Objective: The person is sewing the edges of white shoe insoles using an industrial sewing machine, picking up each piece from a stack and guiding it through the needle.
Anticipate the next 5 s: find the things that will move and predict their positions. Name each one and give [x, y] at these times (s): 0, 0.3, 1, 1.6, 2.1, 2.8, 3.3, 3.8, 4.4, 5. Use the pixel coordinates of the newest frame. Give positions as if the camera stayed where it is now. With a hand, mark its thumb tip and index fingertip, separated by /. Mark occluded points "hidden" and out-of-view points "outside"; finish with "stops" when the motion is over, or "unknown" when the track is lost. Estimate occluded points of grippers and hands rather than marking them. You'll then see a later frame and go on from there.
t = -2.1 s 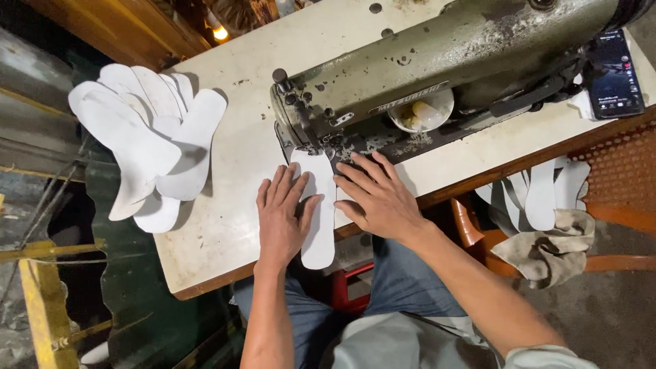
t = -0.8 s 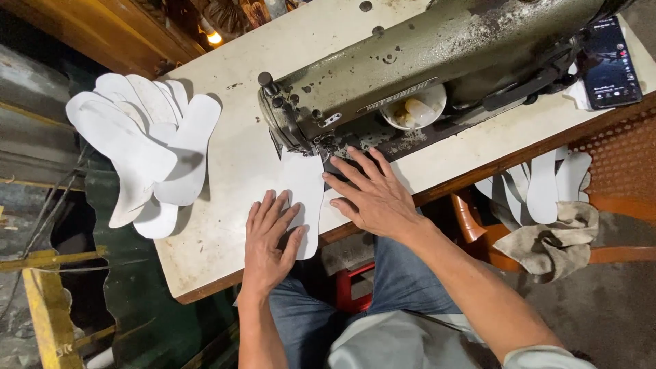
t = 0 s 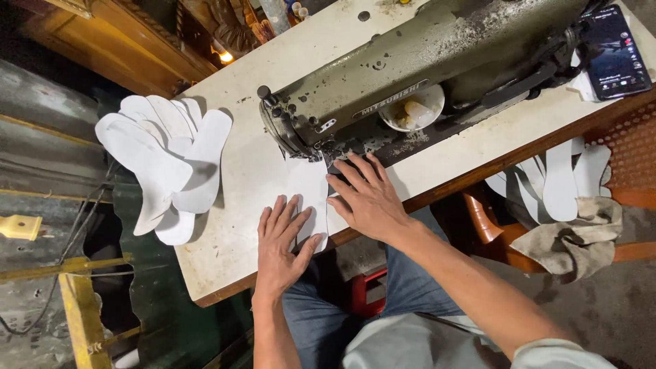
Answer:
white shoe insole: [306, 193] [306, 191] [307, 185] [307, 179] [308, 174] [311, 166] [310, 160] [306, 158] [303, 149] [296, 144]
left hand: [324, 236]/[312, 209] [323, 238]/[314, 211] [333, 233]/[318, 205] [339, 227]/[313, 191] [343, 219]/[308, 178] [343, 212]/[300, 162] [335, 204]/[297, 160] [331, 197]/[296, 158] [327, 190]/[289, 147] [321, 181]/[287, 144]

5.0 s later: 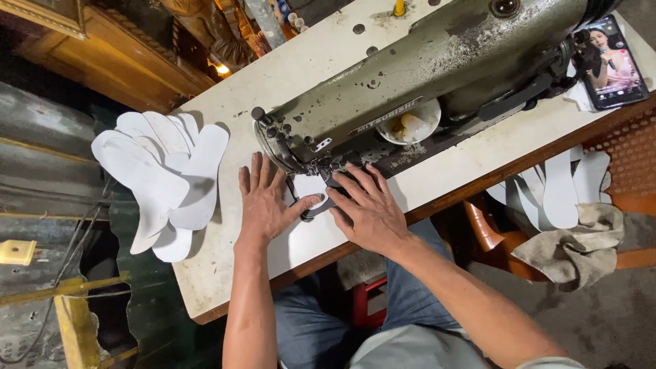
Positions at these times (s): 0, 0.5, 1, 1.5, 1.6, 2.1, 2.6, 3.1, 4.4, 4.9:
white shoe insole: [294, 160] [289, 153] [287, 150] [281, 149] [275, 150] [261, 168] [264, 192] [275, 213] [324, 216] [325, 211]
left hand: [320, 197]/[286, 159] [313, 192]/[290, 156] [313, 193]/[291, 156] [312, 188]/[286, 153] [313, 186]/[284, 155] [314, 198]/[288, 178] [321, 219]/[297, 195] [334, 233]/[302, 209] [337, 259]/[340, 233] [362, 262]/[337, 226]
right hand: [330, 209]/[328, 194] [328, 210]/[323, 189] [329, 210]/[322, 186] [331, 210]/[320, 187] [330, 210]/[320, 186] [331, 210]/[319, 186] [333, 211]/[322, 188] [333, 212]/[323, 190] [343, 206]/[326, 190] [348, 203]/[327, 190]

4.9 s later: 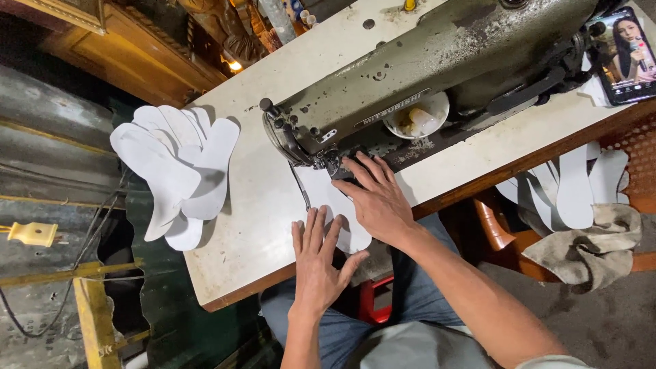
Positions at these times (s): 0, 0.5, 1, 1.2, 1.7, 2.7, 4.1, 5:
white shoe insole: [330, 202] [328, 195] [326, 191] [326, 189] [323, 185] [313, 177] [309, 167] [299, 160]
left hand: [366, 253]/[342, 216] [362, 246]/[340, 211] [359, 239]/[337, 206] [362, 238]/[335, 205] [358, 233]/[332, 201] [342, 224]/[324, 193] [330, 212]/[309, 180] [325, 207]/[307, 171]
right hand: [354, 195]/[333, 181] [355, 194]/[335, 180] [354, 195]/[336, 179] [355, 194]/[338, 182] [355, 195]/[338, 180] [340, 197]/[335, 181] [329, 207]/[333, 179] [328, 203]/[332, 177]

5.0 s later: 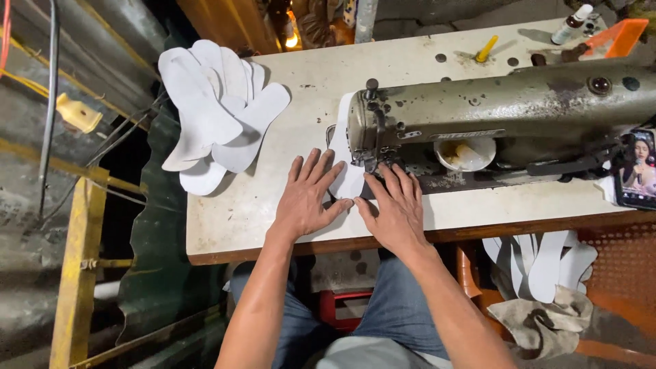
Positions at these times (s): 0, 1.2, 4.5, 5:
white shoe insole: [343, 150] [339, 141] [337, 135] [338, 131]
left hand: [352, 202]/[344, 163] [349, 186]/[341, 162] [354, 183]/[345, 148] [356, 182]/[345, 146]

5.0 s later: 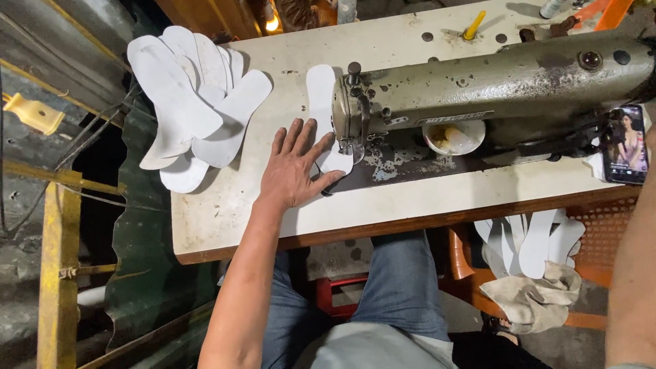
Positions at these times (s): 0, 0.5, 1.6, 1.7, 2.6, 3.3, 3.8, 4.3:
white shoe insole: [324, 120] [319, 121] [306, 134] [305, 134] [303, 150] [312, 176] [332, 190] [337, 194]
left hand: [345, 172]/[333, 135] [340, 172]/[326, 134] [346, 187]/[329, 156] [346, 187]/[331, 155] [347, 196]/[323, 163] [348, 205]/[325, 179] [337, 233]/[321, 210] [328, 251]/[322, 235]

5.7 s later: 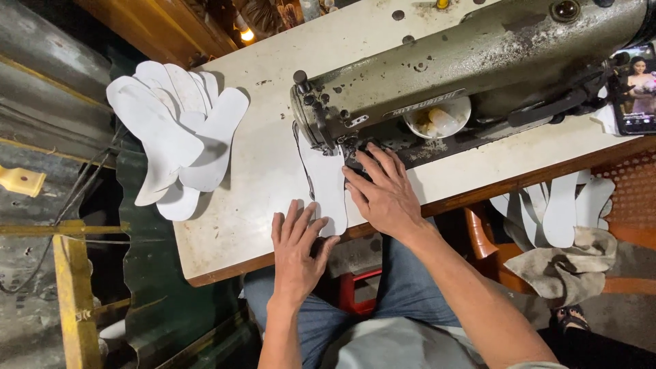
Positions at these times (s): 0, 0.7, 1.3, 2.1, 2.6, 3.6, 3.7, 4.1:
white shoe insole: [325, 182] [324, 174] [322, 167] [319, 157] [316, 150] [310, 138] stops
left hand: [336, 238]/[328, 220] [344, 226]/[332, 206] [344, 216]/[329, 192] [345, 205]/[322, 175] [344, 200]/[320, 164] [339, 188]/[316, 149] stops

